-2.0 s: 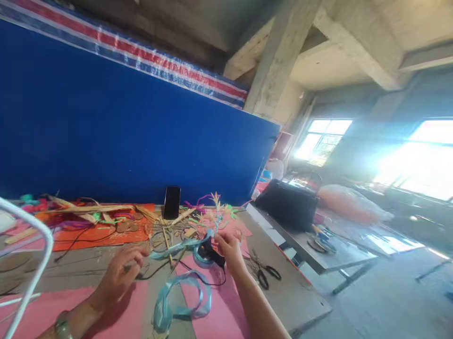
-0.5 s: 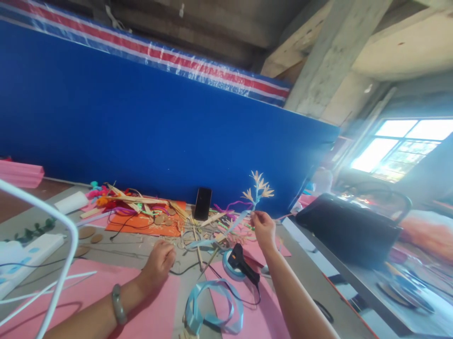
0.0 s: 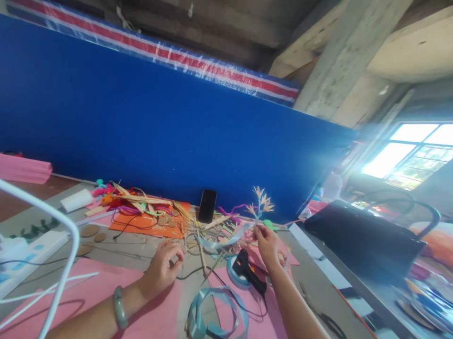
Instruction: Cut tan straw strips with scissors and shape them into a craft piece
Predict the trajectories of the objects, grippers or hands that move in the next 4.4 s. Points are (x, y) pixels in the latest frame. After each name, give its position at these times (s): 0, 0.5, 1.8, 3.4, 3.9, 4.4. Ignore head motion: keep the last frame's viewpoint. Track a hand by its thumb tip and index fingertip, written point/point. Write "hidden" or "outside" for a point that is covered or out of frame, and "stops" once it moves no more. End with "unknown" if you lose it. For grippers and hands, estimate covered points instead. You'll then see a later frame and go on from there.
straw flower with blue-wrapped stem: (260, 205) (255, 213) (281, 257) stops
left hand: (179, 259)/(181, 263) (178, 263)/(180, 269) (192, 265)/(184, 275) outside/(180, 311) (174, 265)/(169, 273) (166, 258)/(158, 270)
right hand: (255, 226)/(254, 229) (255, 235)/(255, 239) (191, 273)/(192, 278) unknown

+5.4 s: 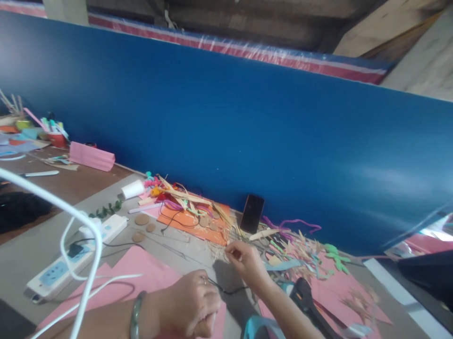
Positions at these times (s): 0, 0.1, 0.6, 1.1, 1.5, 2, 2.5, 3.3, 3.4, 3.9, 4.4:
left hand: (209, 313)/(205, 316) (211, 306)/(207, 311) (207, 266)/(201, 277) (204, 243)/(200, 250) (201, 237)/(200, 246) (204, 246)/(198, 251) (209, 252)/(207, 250) (204, 249)/(199, 252) stops
right hand: (229, 252)/(226, 256) (224, 249)/(223, 251) (218, 244)/(219, 249) (208, 252)/(207, 254) (222, 244)/(218, 241) (221, 246)/(220, 250) (214, 251)/(213, 256) (238, 256)/(235, 256) (240, 253)/(238, 256) (233, 253)/(231, 255) (229, 241)/(232, 245)

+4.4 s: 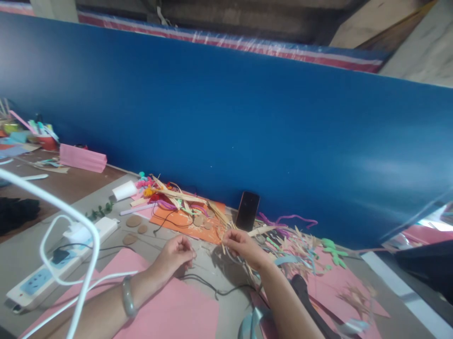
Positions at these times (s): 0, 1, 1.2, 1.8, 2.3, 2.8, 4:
left hand: (198, 251)/(189, 250) (185, 228)/(184, 233) (186, 229)/(185, 234) (190, 236)/(190, 235) (184, 243)/(188, 248) (181, 247)/(187, 249) (179, 236)/(182, 242)
right hand: (222, 239)/(226, 243) (203, 260)/(200, 263) (194, 260)/(193, 263) (240, 234)/(241, 245) (244, 252)/(238, 253) (241, 234)/(239, 241) (224, 218)/(226, 216)

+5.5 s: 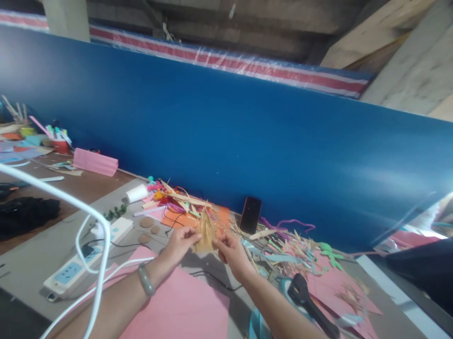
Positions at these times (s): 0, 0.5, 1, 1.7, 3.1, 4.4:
wide tan straw strip: (205, 234) (203, 228) (178, 207) (199, 226) (209, 237) (209, 243)
left hand: (203, 234)/(201, 238) (201, 231)/(199, 235) (180, 214)/(180, 215) (198, 235)/(193, 232) (208, 245)/(206, 243) (206, 252)/(207, 248)
right hand: (213, 238)/(220, 243) (206, 239)/(213, 243) (188, 251)/(187, 253) (204, 243)/(201, 246) (216, 237)/(215, 242) (215, 238)/(215, 243)

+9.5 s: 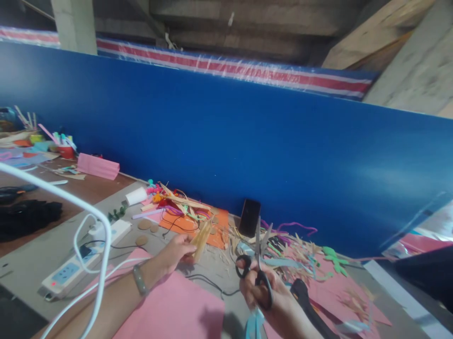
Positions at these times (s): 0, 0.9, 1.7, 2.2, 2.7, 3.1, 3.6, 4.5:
black-handled scissors: (256, 264) (234, 269) (225, 276) (224, 274) (223, 273) (223, 272) (231, 268) (238, 259)
wide tan straw strip: (202, 240) (201, 242) (207, 256) (206, 258) (206, 259) (205, 260) (202, 263) (216, 270)
left hand: (200, 246)/(194, 244) (200, 245)/(193, 244) (204, 260)/(200, 258) (205, 262)/(203, 260) (205, 262)/(201, 263) (205, 262)/(202, 265) (208, 259)/(204, 261) (209, 257)/(206, 258)
right hand: (248, 283)/(245, 281) (236, 278)/(239, 284) (225, 290)/(235, 287) (223, 289)/(234, 290) (220, 288)/(236, 290) (219, 285)/(236, 290) (221, 275)/(234, 281) (222, 268)/(234, 269)

